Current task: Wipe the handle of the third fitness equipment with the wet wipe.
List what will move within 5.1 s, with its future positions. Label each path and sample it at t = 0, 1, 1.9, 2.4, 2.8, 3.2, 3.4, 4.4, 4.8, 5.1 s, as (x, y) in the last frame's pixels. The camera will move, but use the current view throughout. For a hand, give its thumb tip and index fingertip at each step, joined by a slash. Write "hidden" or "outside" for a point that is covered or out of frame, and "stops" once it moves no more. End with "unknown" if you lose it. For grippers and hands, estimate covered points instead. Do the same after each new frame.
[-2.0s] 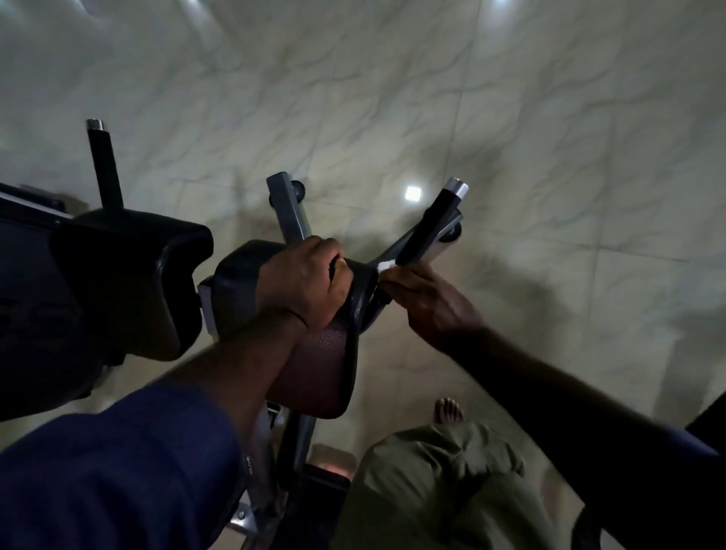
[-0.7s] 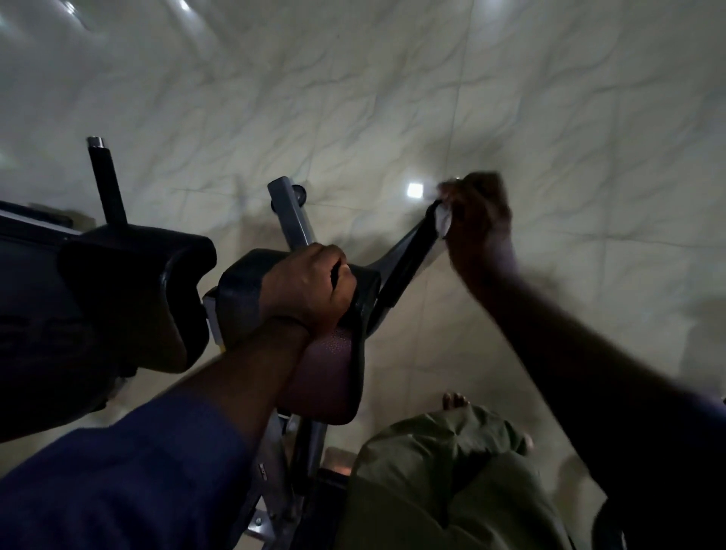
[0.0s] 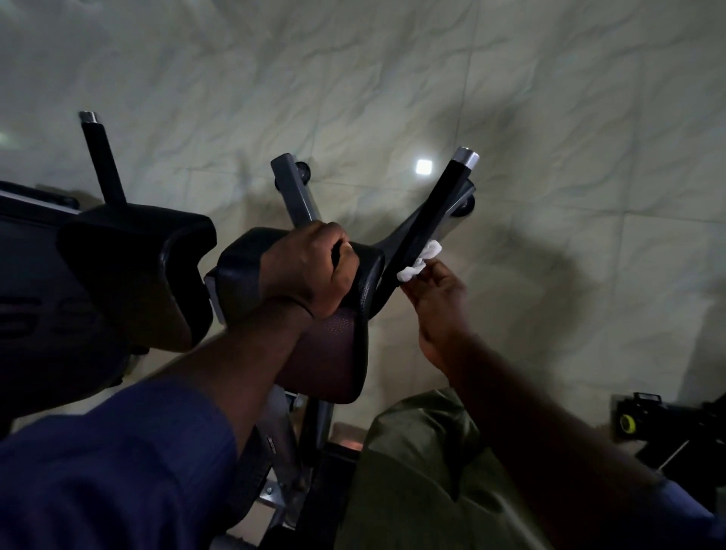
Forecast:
white wet wipe: (420, 262) (441, 224) (429, 213) (413, 227) (453, 150) (467, 152) (474, 153) (472, 178) (483, 157) (419, 264)
right hand: (401, 275)/(399, 265) (419, 247)/(418, 231) (437, 227)/(432, 212) (431, 229)/(415, 215) (475, 159)/(460, 145) (450, 152)/(442, 152) (466, 166)/(453, 148) (474, 168)/(456, 169) (489, 155)/(464, 161) (423, 246)/(406, 240)

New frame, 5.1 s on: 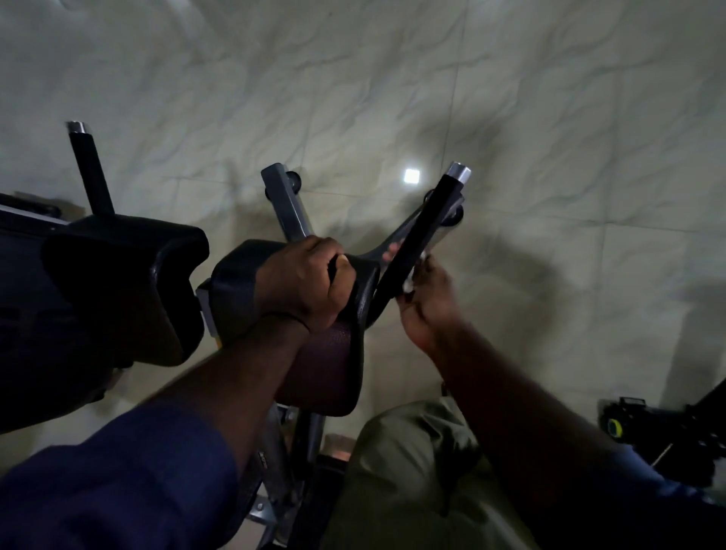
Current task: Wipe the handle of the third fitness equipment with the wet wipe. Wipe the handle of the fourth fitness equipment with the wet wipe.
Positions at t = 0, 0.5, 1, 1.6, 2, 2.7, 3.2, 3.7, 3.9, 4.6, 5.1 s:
white wet wipe: (413, 276) (398, 266) (382, 324) hidden hidden (435, 183) (437, 192) (400, 292) (429, 199) (434, 212) (444, 205)
left hand: (342, 256)/(338, 260) (341, 257)/(338, 260) (344, 258)/(336, 264) (343, 256)/(334, 260) (342, 258)/(334, 257) (337, 255)/(333, 252) (335, 258)/(331, 258) (338, 258)/(330, 261) (339, 257)/(329, 263) (339, 254)/(331, 254) (406, 247)/(387, 217)
right hand: (417, 258)/(401, 252) (393, 277)/(390, 270) (394, 319)/(384, 302) (413, 276)/(390, 265) (438, 227)/(419, 228) (443, 182)/(439, 176) (454, 171)/(441, 180) (406, 264)/(385, 269) (454, 195)/(434, 181) (443, 192)/(457, 202) (452, 206)/(454, 213)

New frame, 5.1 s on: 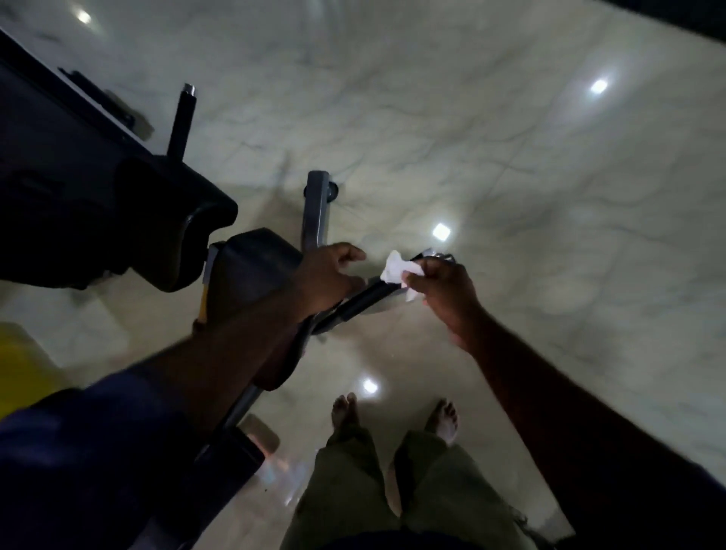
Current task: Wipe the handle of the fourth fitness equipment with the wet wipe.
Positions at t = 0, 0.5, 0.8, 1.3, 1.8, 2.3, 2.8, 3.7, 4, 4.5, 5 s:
white wet wipe: (402, 272) (603, 140) outside outside outside outside outside outside (105, 58) (167, 156) (165, 158)
left hand: (365, 288)/(363, 261) (564, 120)/(562, 130) outside outside outside outside outside outside (132, 95)/(126, 107) unknown
right hand: (406, 276)/(406, 280) (637, 119)/(614, 127) outside outside outside outside outside outside (108, 54)/(87, 63) (162, 149)/(168, 152) (160, 157)/(163, 160)

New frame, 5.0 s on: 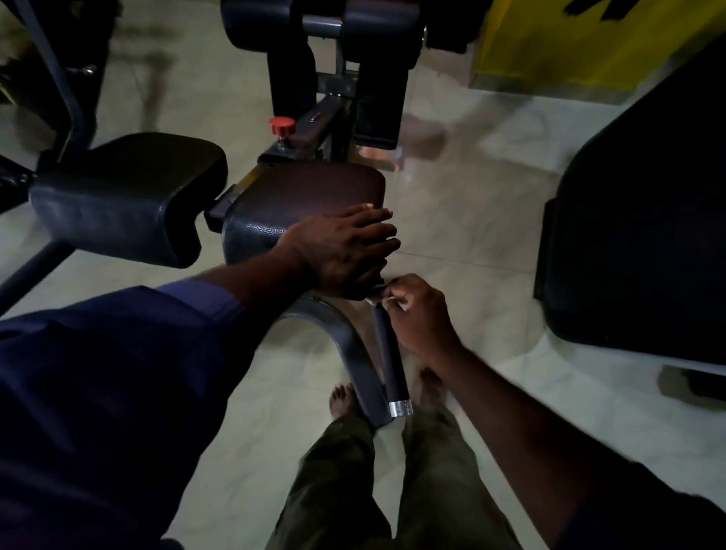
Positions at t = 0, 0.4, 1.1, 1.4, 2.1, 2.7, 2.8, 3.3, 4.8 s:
white wet wipe: (378, 301) (384, 314) (387, 308) (367, 329) (368, 303) (375, 331) (380, 355) (383, 389) (398, 362)
left hand: (377, 260)/(386, 232) (382, 261)/(388, 238) (379, 259)/(381, 235) (379, 259)/(379, 238) (379, 258)/(377, 238) (379, 261)/(371, 249) (378, 261)/(370, 250) (380, 265)/(369, 250) (385, 261)/(385, 235)
right hand: (386, 299)/(380, 297) (386, 319)/(381, 320) (396, 326)/(395, 330) (392, 313)/(373, 313) (390, 306)/(389, 296) (387, 353)/(375, 345) (387, 377)/(375, 367) (388, 401)/(376, 389) (399, 367)/(403, 367)

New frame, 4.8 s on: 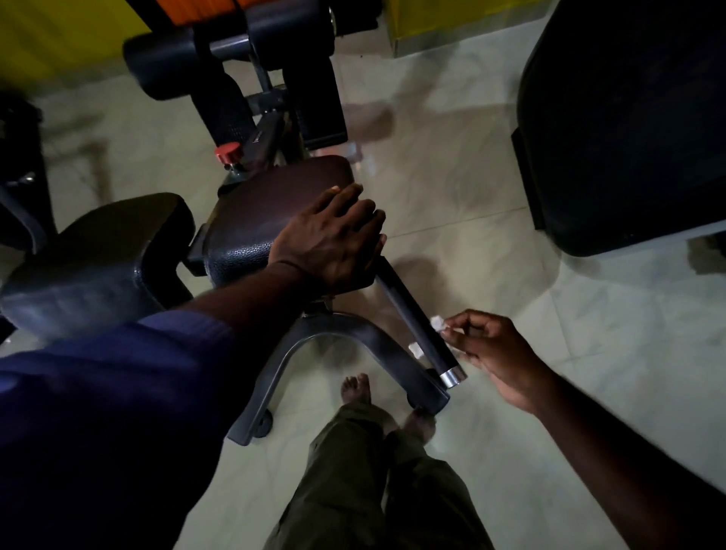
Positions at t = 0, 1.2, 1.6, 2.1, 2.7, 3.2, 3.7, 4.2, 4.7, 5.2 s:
white wet wipe: (432, 331) (429, 321) (455, 385) (447, 374) (457, 345) (446, 334) (436, 324) (431, 321) (457, 363) (446, 341)
left hand: (378, 234)/(369, 209) (376, 245)/(367, 217) (382, 260)/(388, 230) (385, 262)/(392, 244) (386, 260)/(390, 245) (385, 260)/(386, 249) (377, 267)/(375, 255) (376, 267)/(373, 255) (389, 247)/(399, 229) (390, 244)/(392, 234)
right hand: (435, 335)/(439, 334) (447, 325)/(437, 314) (471, 389)/(458, 378) (459, 367)/(444, 364) (466, 357)/(461, 349) (439, 346)/(440, 350) (431, 345)/(441, 334) (423, 334)/(425, 317) (442, 392)/(453, 358) (428, 365)/(428, 345)

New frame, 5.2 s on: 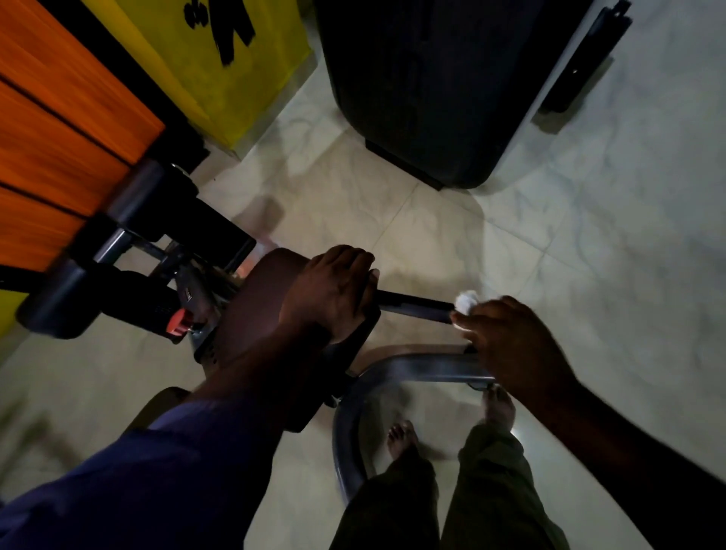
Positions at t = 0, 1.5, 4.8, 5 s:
white wet wipe: (466, 303) (420, 293) (475, 338) (480, 304)
left hand: (370, 272)/(364, 266) (372, 271)/(360, 279) (371, 273)/(356, 281) (375, 276)/(356, 290)
right hand: (471, 329)/(457, 318) (436, 302)/(431, 295) (492, 309)/(488, 325) (488, 302)/(471, 301)

